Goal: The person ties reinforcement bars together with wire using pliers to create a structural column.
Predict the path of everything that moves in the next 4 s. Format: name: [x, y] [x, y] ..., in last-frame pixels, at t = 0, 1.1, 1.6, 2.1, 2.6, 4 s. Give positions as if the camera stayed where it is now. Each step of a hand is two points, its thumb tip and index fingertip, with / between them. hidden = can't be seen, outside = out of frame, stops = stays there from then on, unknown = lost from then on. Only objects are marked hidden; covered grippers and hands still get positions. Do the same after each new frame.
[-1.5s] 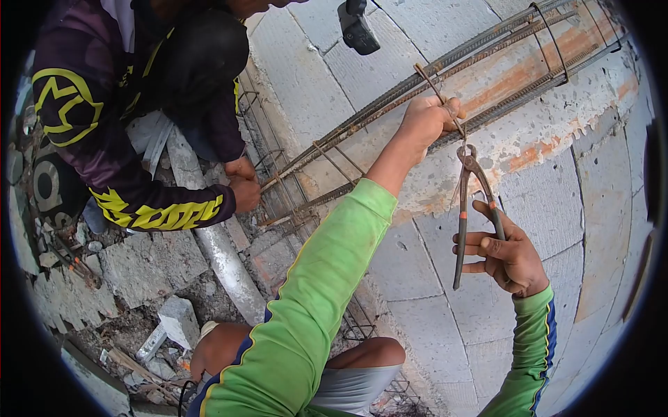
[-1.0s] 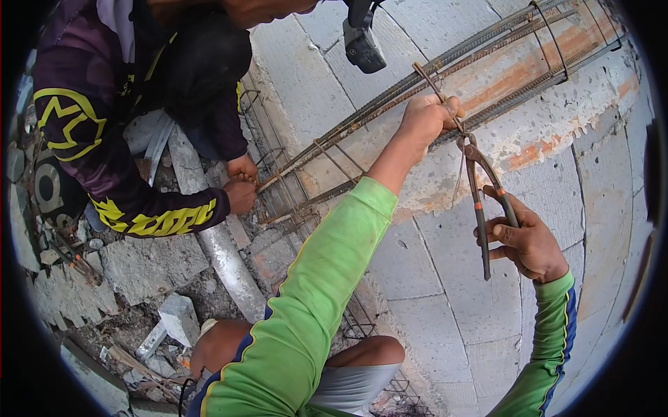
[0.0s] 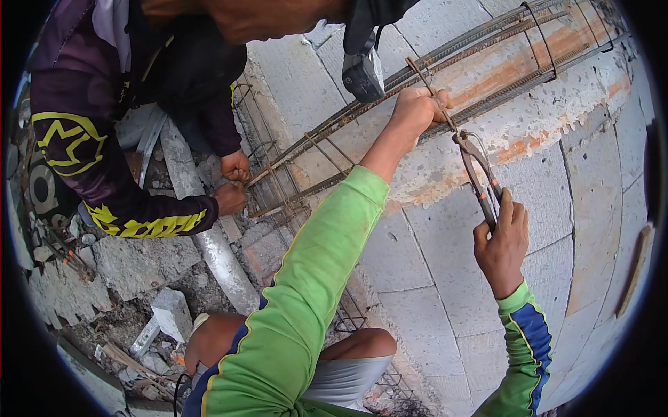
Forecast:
metal pincer pliers with orange-banded handles: [481, 185] [477, 188] [498, 159] [503, 132] [501, 153] [458, 194]
left hand: [446, 93]/[451, 105] [446, 93]/[449, 102] [447, 94]/[450, 104] [447, 96]/[450, 105] [448, 108]/[451, 115] [451, 106]/[451, 115]
right hand: [494, 221]/[508, 191] [484, 220]/[469, 221] [530, 180]/[528, 152] [528, 135]/[526, 115] [534, 177]/[527, 140] [478, 221]/[449, 233]

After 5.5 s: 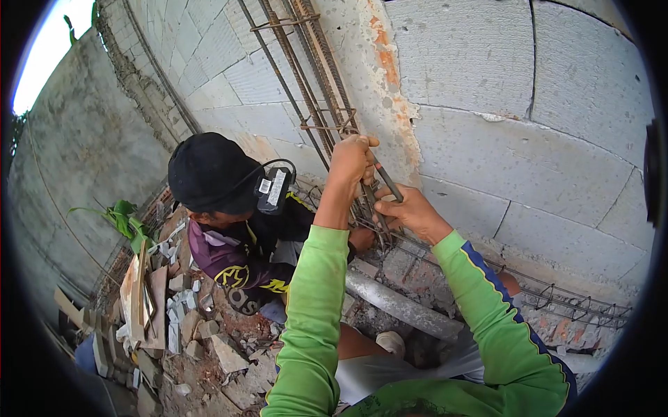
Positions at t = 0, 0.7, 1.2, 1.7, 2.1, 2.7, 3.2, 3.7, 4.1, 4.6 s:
metal pincer pliers with orange-banded handles: [380, 186] [413, 285] [413, 267] [428, 275] stops
thin tie wire: hidden hidden hidden [405, 246] [438, 226] [436, 228] [373, 201] [366, 192] stops
left hand: [364, 139]/[375, 144] [397, 267]/[397, 268] [393, 255]/[393, 260] [399, 251]/[399, 256] [347, 184]/[359, 189] [351, 178]/[359, 171] [350, 177]/[360, 173] [358, 175]/[366, 172] [353, 173]/[360, 166] [355, 176]/[361, 168]
right hand: [379, 204]/[377, 199] [425, 291]/[420, 280] [417, 265]/[419, 249] [424, 247]/[419, 247] [442, 227]/[442, 227] [437, 229]/[438, 229] [379, 201]/[376, 204] [369, 187]/[365, 188] stops

